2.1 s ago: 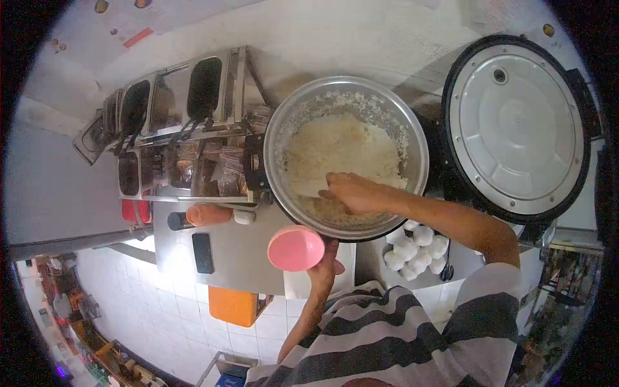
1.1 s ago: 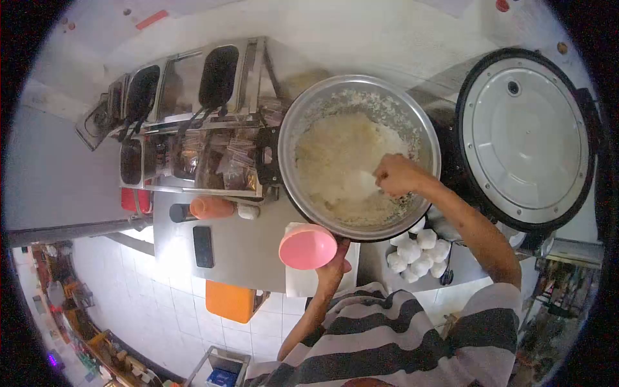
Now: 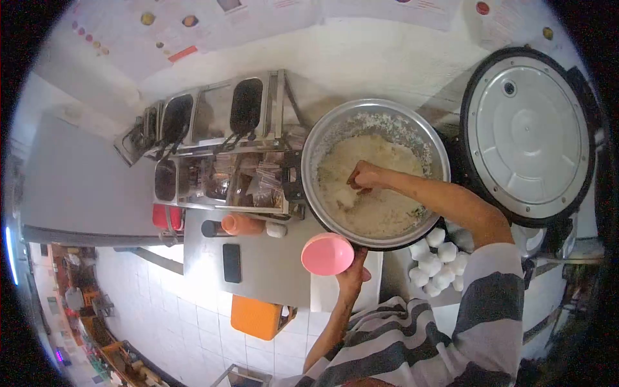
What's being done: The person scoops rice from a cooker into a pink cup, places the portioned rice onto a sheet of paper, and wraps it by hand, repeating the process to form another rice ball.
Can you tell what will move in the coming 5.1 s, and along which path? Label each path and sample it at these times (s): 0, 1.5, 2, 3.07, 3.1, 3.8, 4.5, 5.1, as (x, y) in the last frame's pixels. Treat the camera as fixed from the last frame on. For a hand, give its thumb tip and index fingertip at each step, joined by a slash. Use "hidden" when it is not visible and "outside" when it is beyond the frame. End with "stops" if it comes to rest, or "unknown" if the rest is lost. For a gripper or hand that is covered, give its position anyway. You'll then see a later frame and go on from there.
pink plastic scoop cup with handle: (328, 255) (390, 193) (383, 183) (391, 216) (391, 216) (332, 221) (376, 195) (380, 193)
white rice paddle: (346, 195) (401, 167) (404, 183) (348, 198) (348, 198) (376, 173) (392, 198) (396, 189)
ball of white rice: hidden (384, 174) (384, 172) (391, 213) (391, 213) (331, 216) (378, 188) (382, 185)
left hand: (366, 250)/(359, 249) (397, 216)/(388, 203) (390, 207)/(382, 194) (395, 246)/(391, 227) (395, 247)/(391, 228) (346, 250)/(338, 230) (384, 221)/(377, 208) (389, 220)/(381, 208)
right hand: (357, 185)/(353, 186) (435, 205)/(428, 182) (443, 220)/(429, 193) (372, 196)/(371, 194) (373, 196)/(372, 194) (404, 175)/(394, 173) (427, 233)/(415, 208) (434, 226)/(419, 201)

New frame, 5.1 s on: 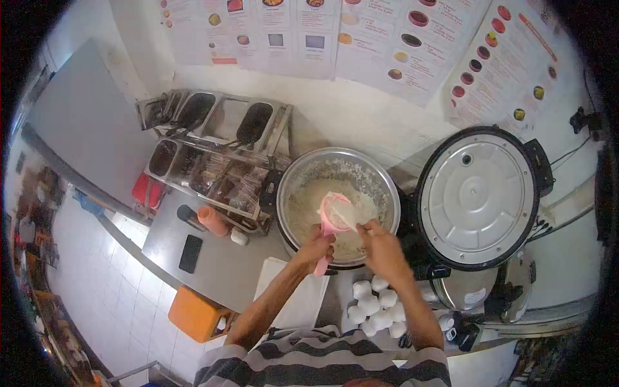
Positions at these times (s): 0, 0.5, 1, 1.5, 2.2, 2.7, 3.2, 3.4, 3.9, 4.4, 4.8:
pink plastic scoop cup with handle: (334, 217) (345, 221) (337, 224) (336, 233) (328, 231) (334, 218) (331, 220) (334, 224) (335, 222) (333, 210) (326, 237)
white rice paddle: (345, 213) (330, 205) (322, 208) (313, 210) (336, 218) (361, 208) (346, 208) (342, 209) (344, 209) (370, 211) (358, 219)
ball of white rice: (337, 211) (345, 217) (336, 219) (337, 230) (332, 219) (337, 210) (336, 211) (339, 212) (339, 213) (337, 206) (330, 233)
left hand: (335, 239)/(331, 229) (342, 245)/(343, 238) (335, 246)/(339, 243) (331, 259)/(334, 249) (333, 247)/(328, 237) (334, 241)/(330, 231) (336, 240)/(330, 230) (338, 243)/(334, 233) (339, 244)/(334, 234) (335, 237)/(330, 226) (327, 264)/(330, 259)
right hand: (371, 250)/(362, 226) (359, 217)/(352, 210) (327, 230)/(321, 228) (336, 214)/(330, 212) (358, 257)/(353, 234) (380, 258)/(376, 232) (367, 249)/(367, 223) (364, 247)/(357, 224) (372, 250)/(366, 226) (378, 246)/(379, 224) (363, 238)/(358, 226)

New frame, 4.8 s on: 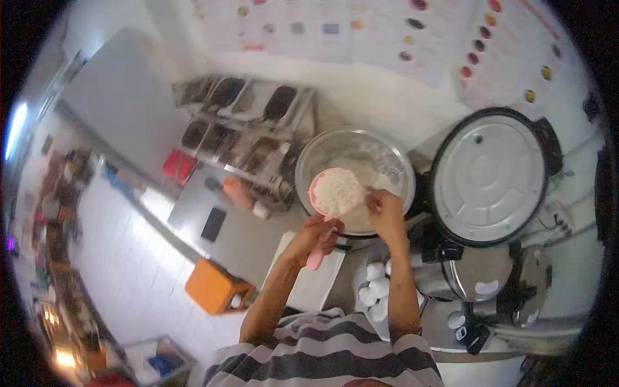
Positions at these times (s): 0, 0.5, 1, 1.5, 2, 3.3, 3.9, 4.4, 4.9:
pink plastic scoop cup with handle: (334, 196) (334, 286) (298, 276) (293, 278) (275, 222) (349, 214) stops
white rice paddle: (368, 188) (323, 201) (323, 201) (323, 201) (323, 201) (323, 201) (323, 201) hidden hidden
ball of white rice: (337, 192) (336, 282) hidden hidden hidden (304, 276) stops
left hand: (333, 222)/(336, 219) (321, 298)/(326, 301) (265, 292)/(257, 283) (280, 279)/(281, 271) (273, 246)/(261, 240) (264, 288)/(268, 282) (267, 292)/(271, 286) (285, 300)/(287, 295) (305, 302)/(304, 298)
right hand: (371, 204)/(366, 192) (335, 288)/(324, 281) (294, 277)/(304, 270) (276, 277)/(283, 268) (296, 270)/(297, 265) (302, 260)/(308, 250) (252, 370)/(255, 357) (320, 275)/(326, 270) (324, 277)/(331, 273)

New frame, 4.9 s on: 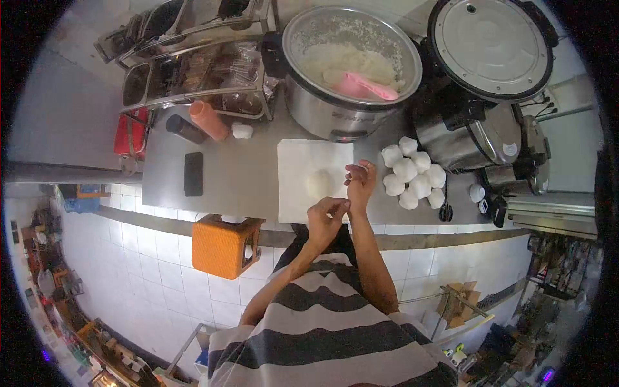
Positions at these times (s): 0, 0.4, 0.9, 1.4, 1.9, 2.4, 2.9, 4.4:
white wrapping paper sheet: (315, 181) (315, 181) (316, 182) (315, 183) (316, 181) (316, 185) (316, 207) (306, 203)
left hand: (348, 205)/(345, 202) (317, 212)/(322, 205) (268, 350)/(280, 346) (294, 215)/(289, 203) (310, 214)/(310, 204) (284, 215)/(290, 204) (283, 203)/(283, 202) (317, 234)/(318, 219)
right hand: (354, 169)/(360, 163) (363, 184)/(370, 177) (336, 212)/(340, 203) (339, 198)/(340, 197) (337, 197)/(340, 195) (347, 214)/(343, 203) (348, 204)/(348, 204) (326, 219)/(323, 214)

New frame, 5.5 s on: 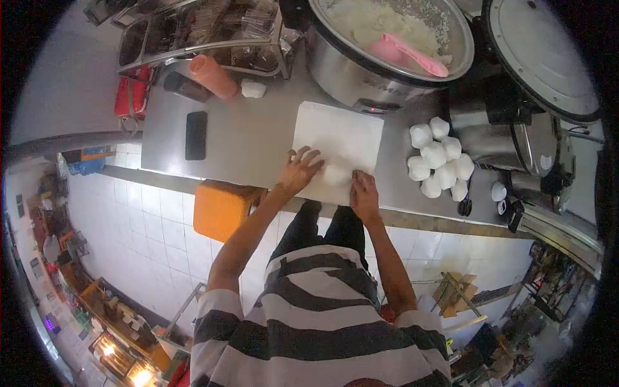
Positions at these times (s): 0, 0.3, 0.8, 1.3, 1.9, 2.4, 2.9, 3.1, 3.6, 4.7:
pink plastic scoop cup with handle: (402, 52) (402, 52) (402, 52) (402, 52) (402, 52) (402, 52) (402, 52) (402, 52) (402, 52) (394, 62)
white wrapping paper sheet: (331, 176) (332, 177) (337, 173) (337, 166) (338, 194) (332, 202) (376, 202) (389, 197) (437, 193) hidden
ball of white rice: (336, 173) (335, 174) (337, 171) (337, 166) (338, 194) (332, 202) (375, 202) (387, 197) (434, 193) hidden
left hand: (315, 172)/(323, 162) (313, 175)/(323, 162) (315, 169)/(321, 165) (318, 160)/(320, 159) (330, 196)/(338, 184) (315, 213)/(318, 196) (360, 204)/(364, 190) (375, 193)/(375, 177) (410, 190)/(413, 185) (411, 49)/(387, 34)
right hand: (356, 188)/(355, 179) (355, 190)/(355, 177) (360, 182)/(357, 176) (356, 165)/(354, 161) (353, 185)/(352, 174) (352, 195)/(348, 184) (383, 193)/(387, 179) (397, 195)/(413, 181) (429, 189)/(452, 183) (498, 178)/(500, 170)

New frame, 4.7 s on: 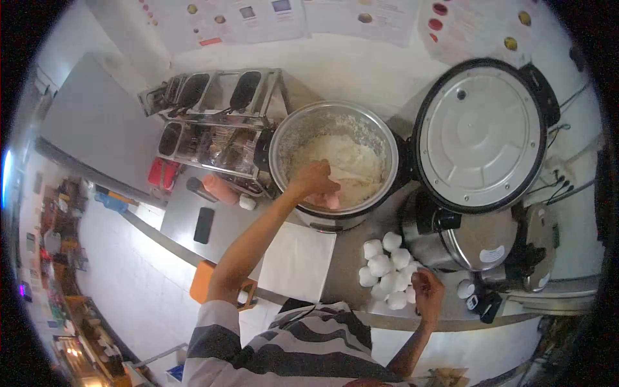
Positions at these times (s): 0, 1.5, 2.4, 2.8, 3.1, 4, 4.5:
pink plastic scoop cup with handle: (325, 197) (270, 205) (265, 203) (260, 195) (253, 194) (258, 190) (260, 186)
left hand: (335, 187)/(322, 176) (295, 205)/(289, 200) (292, 202)/(288, 202) (285, 197)/(281, 195) (278, 197)/(273, 195) (282, 196)/(278, 193) (282, 195)/(279, 193)
right hand: (413, 279)/(418, 272) (350, 183)/(344, 181) (326, 196)/(327, 199) (309, 172)/(309, 174) (319, 165)/(311, 157) (322, 165)/(324, 163) (308, 169)/(310, 173)

